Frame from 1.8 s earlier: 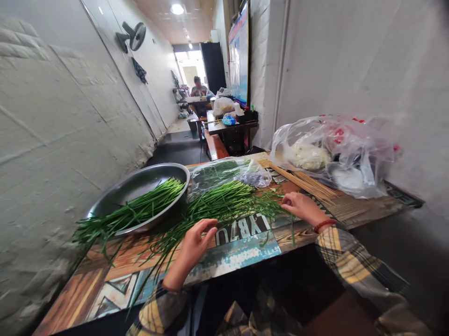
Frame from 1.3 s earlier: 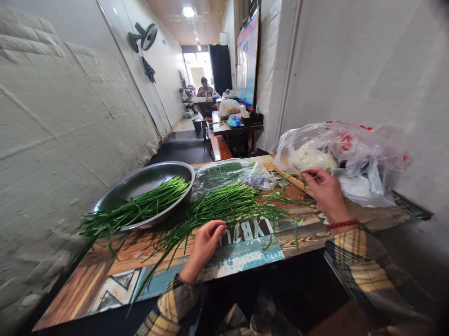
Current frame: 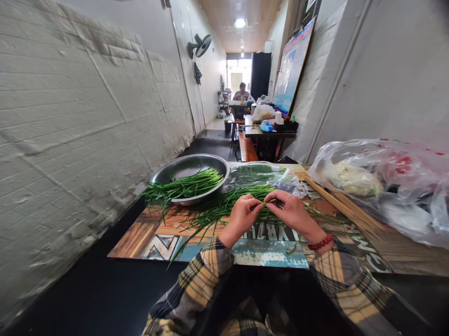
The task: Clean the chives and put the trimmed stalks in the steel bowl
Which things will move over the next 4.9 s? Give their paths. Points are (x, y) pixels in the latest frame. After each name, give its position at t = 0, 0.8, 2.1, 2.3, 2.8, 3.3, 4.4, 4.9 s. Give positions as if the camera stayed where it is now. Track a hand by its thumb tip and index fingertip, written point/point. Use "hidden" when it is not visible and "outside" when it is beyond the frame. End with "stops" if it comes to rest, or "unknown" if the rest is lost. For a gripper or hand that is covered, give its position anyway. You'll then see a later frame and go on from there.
small bunch of chives: (261, 204) (219, 205) (221, 207) (221, 208) (194, 205) (189, 198) (257, 216) (254, 219)
left hand: (263, 206)/(265, 209) (220, 192)/(222, 191) (224, 205)/(225, 204) (224, 206)/(224, 204) (194, 203)/(195, 202) (190, 198)/(193, 199) (264, 216)/(265, 216) (261, 217)/(258, 221)
right hand: (270, 201)/(267, 201) (242, 218)/(237, 222) (244, 212)/(240, 202) (244, 211)/(241, 204) (264, 219)/(257, 218) (282, 220)/(273, 213) (268, 210)/(269, 199) (263, 214)/(261, 208)

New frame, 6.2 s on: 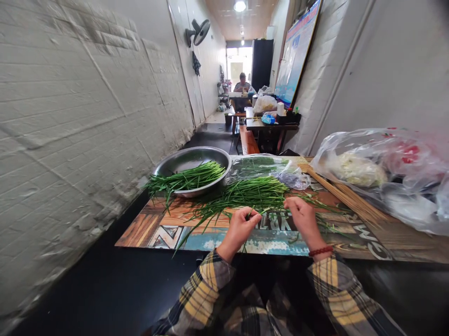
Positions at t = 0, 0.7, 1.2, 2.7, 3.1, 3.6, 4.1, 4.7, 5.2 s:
small bunch of chives: (250, 217) (218, 203) (204, 188) (249, 179) (262, 190) (257, 187) (268, 190) (267, 190) (246, 176)
left hand: (260, 216)/(257, 221) (224, 197)/(222, 199) (206, 186)/(208, 190) (257, 178)/(258, 182) (268, 189)/(270, 195) (261, 186)/(261, 189) (271, 191)/(269, 199) (269, 191)/(262, 197) (252, 177)/(252, 181)
right hand: (287, 199)/(286, 205) (272, 222)/(267, 228) (259, 225)/(251, 214) (279, 182)/(278, 188) (277, 184)/(276, 188) (279, 183)/(277, 183) (277, 184)/(272, 183) (279, 181)/(277, 188) (277, 197)/(279, 202)

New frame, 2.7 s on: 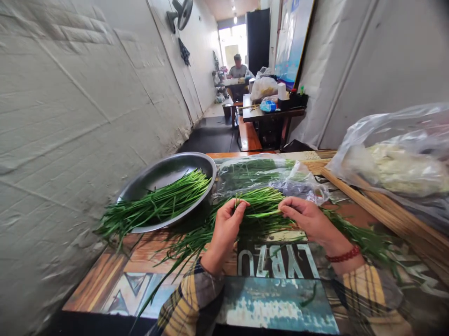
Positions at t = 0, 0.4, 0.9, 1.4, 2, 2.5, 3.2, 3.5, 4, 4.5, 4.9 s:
small bunch of chives: (236, 204) (256, 222) (249, 216) (265, 222) (264, 221) (231, 201) (246, 213) (261, 221) (260, 221) (263, 223) (265, 223)
left hand: (248, 203)/(250, 207) (265, 221)/(268, 228) (255, 214)/(256, 218) (269, 224)/(267, 235) (266, 223)/(258, 233) (240, 204)/(241, 208) (258, 214)/(259, 218) (269, 226)/(264, 232) (266, 225)/(260, 232) (260, 223)/(260, 230) (262, 225)/(261, 231)
right hand: (281, 208)/(280, 213) (278, 211)/(277, 215) (281, 209)/(278, 206) (278, 211)/(271, 208) (281, 207)/(280, 215) (280, 223)/(284, 229) (275, 217)/(274, 214) (271, 223)/(268, 212) (273, 223)/(272, 220) (267, 216)/(269, 221) (278, 208)/(276, 213)

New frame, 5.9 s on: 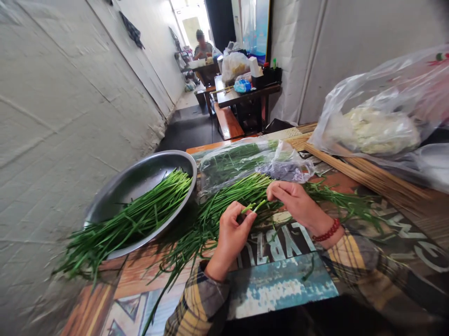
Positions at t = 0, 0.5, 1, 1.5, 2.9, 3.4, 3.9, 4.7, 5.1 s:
small bunch of chives: (247, 209) (246, 210) (245, 209) (245, 212) (251, 212) (226, 199) (215, 203) (241, 211) (253, 214)
left hand: (254, 212)/(250, 222) (257, 213)/(250, 222) (256, 215)/(250, 220) (259, 216)/(251, 224) (258, 215)/(252, 224) (233, 202)/(237, 209) (226, 201)/(227, 204) (253, 212)/(255, 216) (257, 215)/(255, 226)
right hand: (270, 190)/(270, 201) (267, 192)/(269, 198) (258, 206)/(262, 212) (261, 205)/(263, 211) (256, 203)/(258, 210) (266, 200)/(268, 208) (267, 207)/(268, 210) (267, 203)/(265, 196) (261, 206)/(262, 212)

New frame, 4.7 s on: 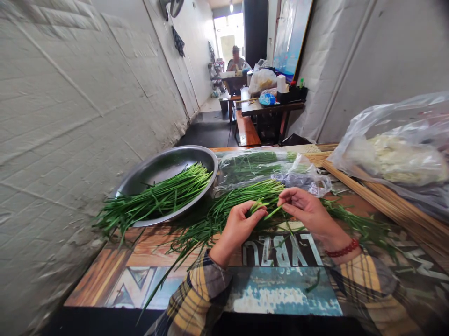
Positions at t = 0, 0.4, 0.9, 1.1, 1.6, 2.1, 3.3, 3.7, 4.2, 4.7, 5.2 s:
small bunch of chives: (255, 208) (265, 213) (234, 193) (236, 196) (251, 206) (257, 210) (252, 208) (251, 208) (260, 214) stops
single chive stalk: hidden hidden hidden hidden (269, 216) (272, 216) (281, 198) (278, 205) (277, 208) stops
left hand: (267, 211)/(267, 216) (269, 216)/(265, 225) (244, 194)/(243, 199) (246, 194)/(247, 201) (264, 206)/(266, 212) (271, 214)/(265, 224) unknown
right hand: (281, 205)/(280, 199) (275, 208)/(274, 214) (288, 204)/(286, 209) (293, 209)/(292, 211) (278, 212)/(273, 211) (280, 210)/(274, 200) (295, 189)/(297, 183) (287, 196)/(287, 187) (284, 197)/(284, 188) stops

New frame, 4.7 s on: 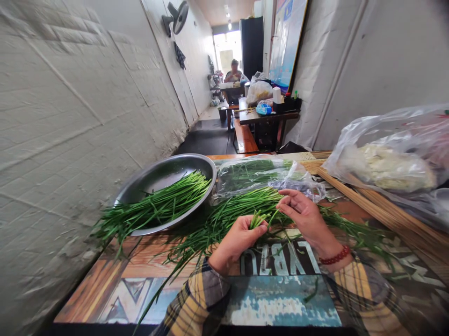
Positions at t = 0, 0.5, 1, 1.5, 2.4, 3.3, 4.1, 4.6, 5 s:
small bunch of chives: (257, 221) (259, 220) (262, 222) (257, 217) (246, 212) (216, 205) (251, 217) (216, 203) (226, 206)
single chive stalk: (274, 215) (274, 216) (275, 217) (273, 217) (269, 225) hidden hidden hidden hidden
left hand: (272, 226)/(267, 232) (271, 227)/(269, 232) (274, 229)/(265, 236) (267, 222)/(261, 230) (255, 211)/(248, 224) (228, 199)/(229, 206) (263, 218)/(263, 226) (224, 198)/(227, 207) unknown
right hand: (280, 205)/(280, 193) (282, 204)/(280, 193) (282, 204)/(280, 193) (284, 203)/(283, 192) (282, 205)/(282, 197) (274, 223)/(272, 226) (276, 220)/(271, 212) (278, 211)/(273, 213) (274, 217)/(271, 219)

